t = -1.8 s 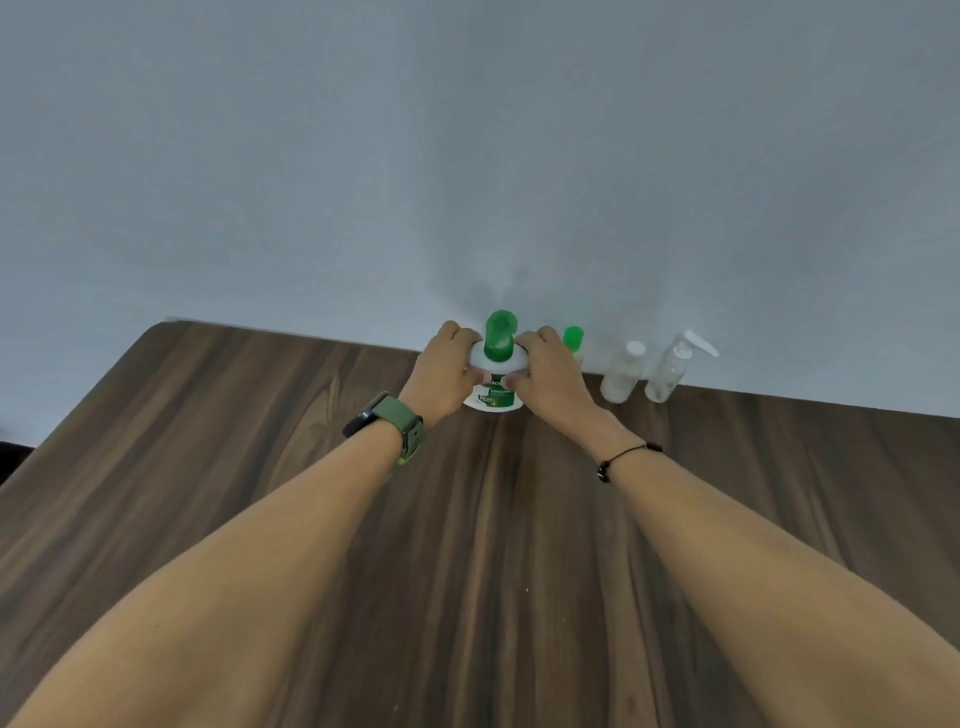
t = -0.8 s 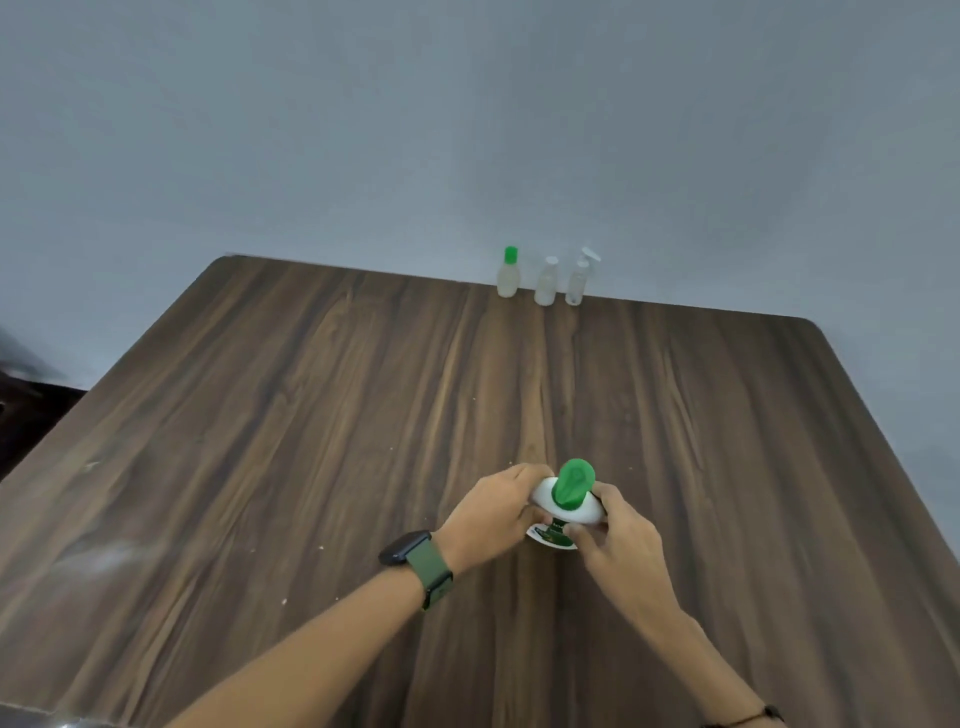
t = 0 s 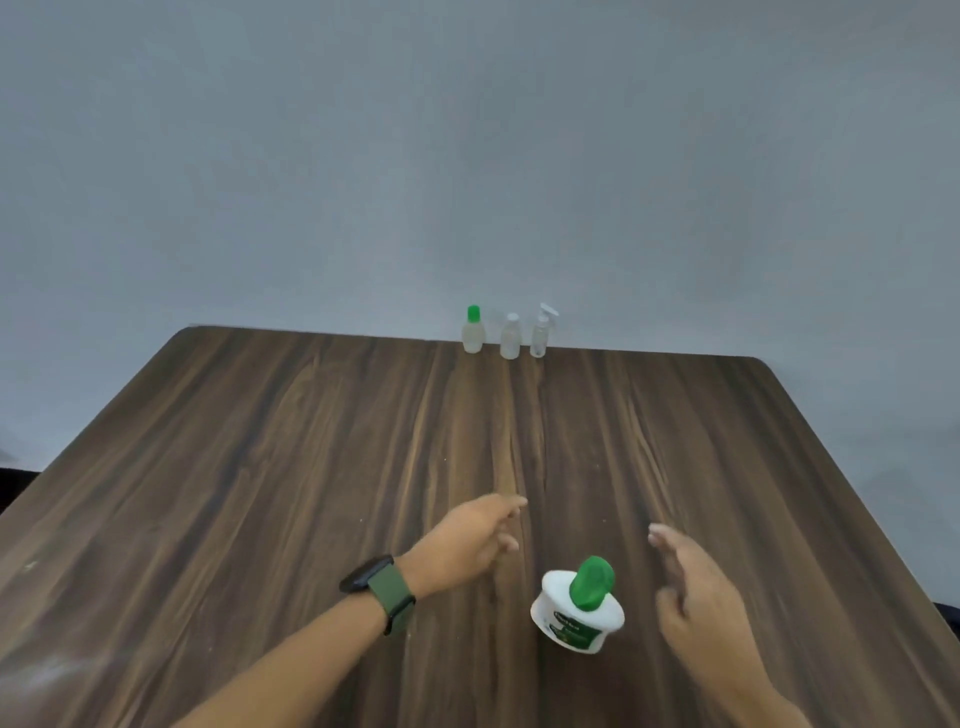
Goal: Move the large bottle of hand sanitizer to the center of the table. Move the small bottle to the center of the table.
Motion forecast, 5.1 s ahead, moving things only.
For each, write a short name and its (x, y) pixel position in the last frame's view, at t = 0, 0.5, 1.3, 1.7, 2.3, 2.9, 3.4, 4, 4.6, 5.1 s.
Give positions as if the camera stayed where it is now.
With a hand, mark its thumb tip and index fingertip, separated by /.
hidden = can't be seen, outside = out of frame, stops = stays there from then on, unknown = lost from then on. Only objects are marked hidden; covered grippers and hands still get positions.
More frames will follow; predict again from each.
small bottle with green cap: (473, 332) (473, 332) (461, 350) (414, 440) (405, 544) stops
small bottle with white cap: (510, 338) (510, 338) (510, 338) (510, 338) (510, 338) (510, 338) (510, 338) (503, 337) (470, 438) (470, 531)
left hand: (513, 527)/(526, 488) (451, 343)/(449, 322) (455, 354)/(458, 345) (405, 450)/(409, 433) (400, 553)/(402, 527) (402, 557)/(382, 507) (441, 358)/(435, 339) (504, 343)/(503, 323) (467, 432)/(469, 418) (455, 509)/(448, 504)
right hand: (669, 596)/(649, 532) (501, 351)/(505, 336) (468, 356)/(469, 343) (418, 446)/(419, 429) (416, 545)/(414, 523) (434, 524)/(410, 496) (504, 345)/(509, 317) (508, 323)/(508, 321) (467, 410)/(468, 405) (467, 508)/(470, 484)

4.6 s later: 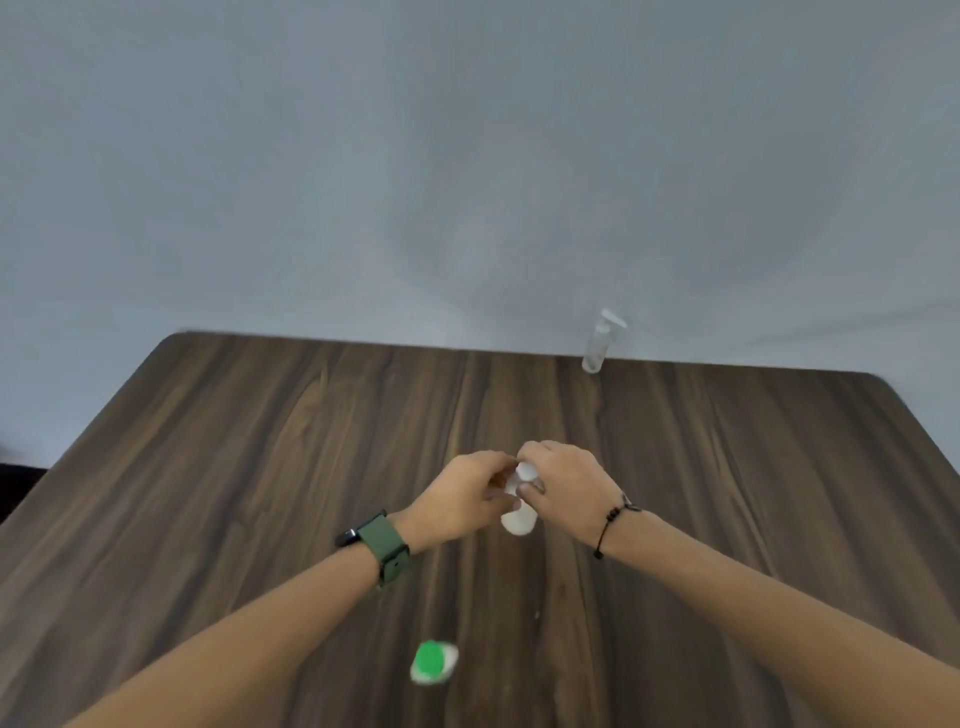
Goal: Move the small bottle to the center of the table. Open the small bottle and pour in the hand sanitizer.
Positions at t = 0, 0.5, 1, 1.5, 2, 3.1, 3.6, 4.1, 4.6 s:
small bottle with white cap: (521, 501) (525, 647) (524, 654) (531, 661) stops
small clear pump bottle: (595, 350) (595, 350) (595, 350) (595, 350) (596, 350) (327, 660) outside outside outside
white pump head with tube: (609, 320) (609, 320) (609, 320) (609, 320) (607, 321) (314, 601) (379, 714) (384, 704) outside
left hand: (519, 499)/(519, 475) (509, 625)/(497, 610) (484, 620)/(492, 611) (561, 385)/(571, 361) (587, 353)/(580, 337) (308, 664)/(302, 657) outside/(373, 710) outside/(351, 688) (301, 707)/(304, 623)
right hand: (519, 474)/(519, 462) (525, 622)/(526, 582) (522, 658)/(523, 597) (596, 406)/(606, 388) (610, 356)/(615, 341) (337, 637)/(343, 637) outside/(371, 721) outside/(408, 686) (447, 719)/(442, 633)

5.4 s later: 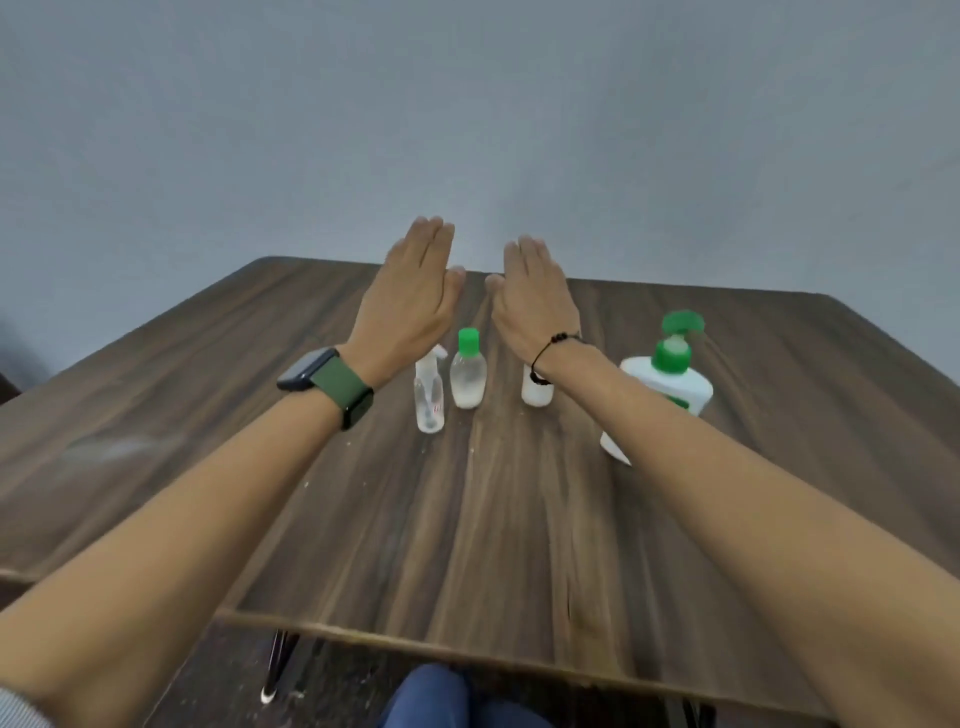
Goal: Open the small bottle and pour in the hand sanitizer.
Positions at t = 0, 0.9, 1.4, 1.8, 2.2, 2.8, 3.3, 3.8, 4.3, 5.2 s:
large white Dettol bottle with green pump: (665, 393) (665, 393) (665, 393) (665, 393) (665, 393) (665, 393) (665, 393) (665, 393) (665, 393) (646, 411)
small clear pump bottle: (429, 398) (427, 376) (456, 398) (460, 401) (468, 407) (475, 403) (477, 406) (457, 404) (480, 415) (585, 400)
white pump head with tube: (435, 356) (428, 349) (455, 333) (465, 331) (473, 343) (472, 345) (494, 314) (485, 357) (508, 428) (504, 415)
left hand: (455, 265)/(444, 225) (446, 380)/(428, 390) (455, 379)/(451, 368) (468, 383)/(455, 367) (474, 391)/(463, 371) (484, 392)/(473, 370) (487, 397)/(472, 375) (463, 399)/(453, 378) (491, 406)/(481, 384) (607, 389)/(596, 363)
right hand: (494, 268)/(509, 254) (419, 367)/(430, 357) (438, 355)/(446, 340) (437, 357)/(463, 347) (439, 369)/(467, 367) (467, 357)/(458, 349) (489, 331)/(479, 310) (501, 358)/(492, 351) (521, 407)/(520, 391) (658, 308)/(646, 323)

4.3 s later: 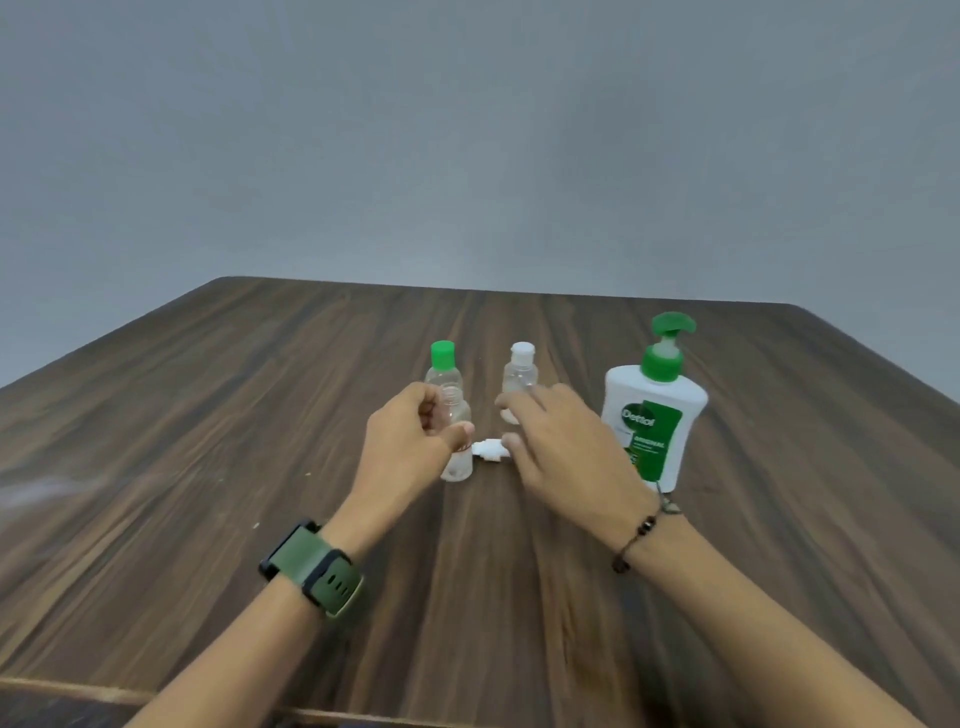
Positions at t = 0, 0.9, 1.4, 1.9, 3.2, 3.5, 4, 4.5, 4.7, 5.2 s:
large white Dettol bottle with green pump: (653, 417) (637, 425) (638, 427) (638, 425) (637, 433) stops
small clear pump bottle: (456, 437) (576, 415) (606, 345) (597, 344) (582, 352) stops
left hand: (468, 426)/(456, 402) (596, 402)/(582, 374) (627, 358)/(626, 314) (600, 361)/(595, 313) (608, 361)/(574, 330) (607, 366)/(578, 333) (607, 371)/(575, 337) stops
right hand: (501, 425)/(500, 407) (646, 311)/(633, 329) (661, 302)/(626, 334) (653, 306)/(628, 343) (642, 322)/(645, 331) (645, 319)/(645, 339) (642, 320)/(642, 337) (664, 297)/(639, 340) (637, 333)/(648, 338) (646, 311)/(642, 342)

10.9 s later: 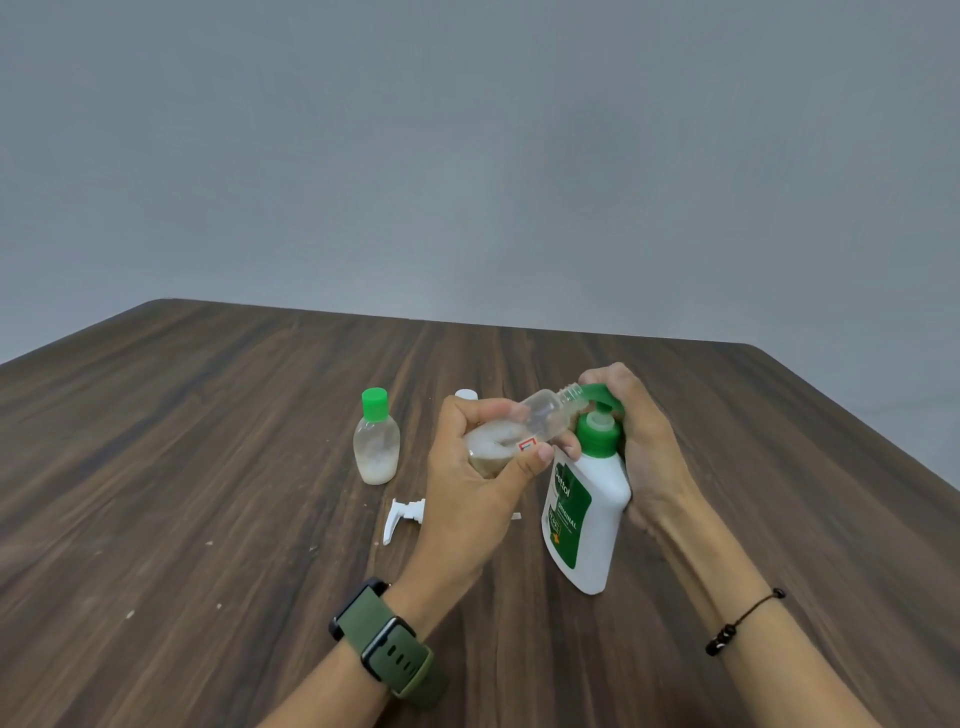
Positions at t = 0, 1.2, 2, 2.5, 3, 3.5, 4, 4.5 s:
right hand: (593, 369)/(586, 407) (585, 389)/(582, 412) (581, 384)/(577, 430) (577, 387)/(577, 430) (577, 388)/(576, 439) (578, 386)/(575, 425) (572, 387)/(576, 418) (585, 381)/(591, 411)

